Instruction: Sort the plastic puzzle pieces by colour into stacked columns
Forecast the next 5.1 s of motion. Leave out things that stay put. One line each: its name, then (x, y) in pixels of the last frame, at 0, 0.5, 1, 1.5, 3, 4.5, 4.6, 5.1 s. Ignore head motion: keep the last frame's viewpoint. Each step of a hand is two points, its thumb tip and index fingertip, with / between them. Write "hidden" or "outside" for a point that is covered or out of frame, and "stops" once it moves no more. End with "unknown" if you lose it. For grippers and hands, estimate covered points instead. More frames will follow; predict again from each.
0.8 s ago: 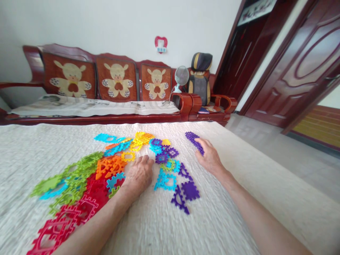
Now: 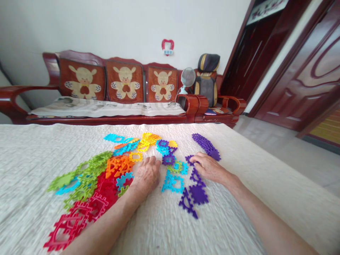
purple square frame piece: (191, 160) (191, 160) (202, 162) (200, 164) (214, 155) (217, 158) stops
left hand: (155, 168)/(159, 166) (155, 168)/(159, 166) (155, 168)/(159, 166) (155, 168)/(159, 166) (155, 168)/(159, 165) (157, 177)/(161, 174) stops
right hand: (196, 164)/(189, 163) (191, 163)/(188, 161) (205, 159)/(198, 160) (196, 166)/(198, 159) (209, 157)/(217, 147) (209, 184)/(202, 175) (209, 199)/(200, 187) (206, 198)/(199, 195)

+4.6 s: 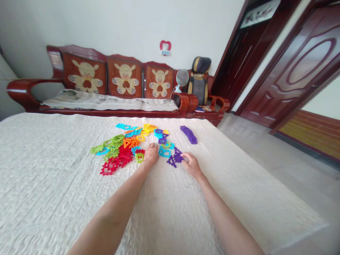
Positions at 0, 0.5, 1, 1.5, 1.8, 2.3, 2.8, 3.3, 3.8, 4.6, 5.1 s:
solid purple square piece: (178, 158) (178, 155) (193, 155) (192, 156) (193, 154) (194, 140) stops
purple square frame piece: (162, 140) (162, 140) (162, 140) (162, 140) (162, 140) (162, 140) (162, 140) (162, 140) (162, 140) (162, 139) (188, 147)
right hand: (184, 160)/(180, 155) (182, 159)/(179, 158) (196, 152)/(196, 149) (190, 157)/(195, 151) (191, 157)/(196, 148) (193, 144)/(198, 137) (192, 144)/(197, 137) (192, 144)/(198, 138) (191, 142)/(197, 136) (165, 142)/(161, 140) (190, 146)/(186, 143)

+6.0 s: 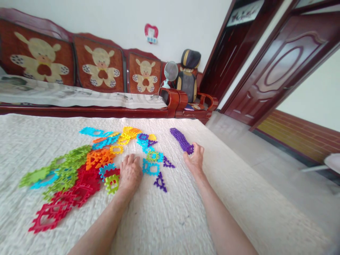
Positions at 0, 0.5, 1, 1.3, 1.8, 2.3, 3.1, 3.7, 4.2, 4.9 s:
purple square piece with round hole: (143, 137) (143, 137) (143, 137) (143, 137) (143, 137) (143, 137) (174, 151) (182, 162) (191, 151) (189, 150)
right hand: (186, 153)/(191, 143) (187, 152)/(191, 143) (186, 151)/(190, 144) (186, 152)/(190, 144) (187, 151)/(189, 143) (149, 142)/(147, 136) (175, 149)/(173, 148) (181, 163)/(184, 157) (186, 157)/(190, 148) (187, 153)/(191, 147)

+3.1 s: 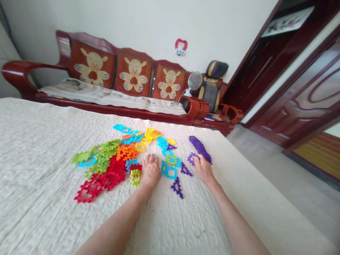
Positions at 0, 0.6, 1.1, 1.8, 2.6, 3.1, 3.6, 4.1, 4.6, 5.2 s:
purple square piece with round hole: (193, 159) (200, 172) (211, 162) (209, 161) (209, 162) (209, 162) (209, 162) (209, 162) hidden hidden
purple triangle piece: (185, 169) (185, 169) (185, 169) (185, 169) (185, 170) (190, 166) (190, 166) (189, 167) (204, 161) (208, 163)
right hand: (194, 157)/(192, 156) (199, 173)/(203, 168) (205, 167)/(210, 159) (206, 164)/(211, 158) (187, 175)/(185, 165) (195, 167)/(190, 162) (186, 168)/(191, 160) (187, 172)/(189, 161) (199, 165)/(206, 155) (205, 166)/(211, 157)

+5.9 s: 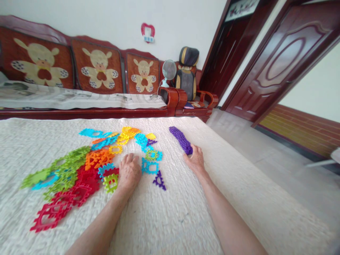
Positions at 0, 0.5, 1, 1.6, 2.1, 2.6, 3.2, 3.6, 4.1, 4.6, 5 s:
purple triangle piece: (151, 142) (151, 142) (151, 140) (174, 162) (175, 162) (186, 155) (190, 151) stops
purple triangle piece: (159, 180) (159, 180) (159, 180) (159, 180) (159, 180) (159, 180) (159, 180) (159, 180) (159, 180) (166, 169) (173, 164)
right hand: (185, 154)/(190, 145) (168, 149)/(163, 143) (149, 141)/(150, 141) (178, 158)/(178, 154) (171, 167)/(176, 159) (182, 159)/(188, 150) (187, 156)/(191, 147) (187, 156)/(190, 147) (165, 172)/(162, 167) (170, 168)/(164, 169) (174, 165)/(170, 157)

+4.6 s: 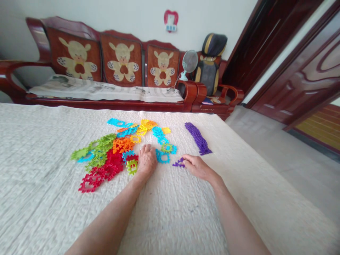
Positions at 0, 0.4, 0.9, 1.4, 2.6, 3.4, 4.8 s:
purple triangle piece: (180, 163) (187, 159) (202, 150) (205, 151) stops
green square frame piece: (167, 148) (167, 148) (167, 148) (167, 148) (162, 150) (160, 150) (157, 150)
light blue square piece: (173, 149) (173, 149) (173, 149) (173, 149) (169, 152) (167, 151) (167, 144)
left hand: (153, 154)/(155, 153) (153, 154)/(155, 152) (152, 154)/(155, 152) (152, 154)/(155, 152) (152, 151)/(155, 145) stops
right hand: (184, 162)/(178, 163) (187, 161)/(185, 152) (204, 154)/(200, 146) (209, 156)/(204, 146) (165, 152)/(165, 145) (168, 152)/(166, 145) (168, 128)/(165, 128)

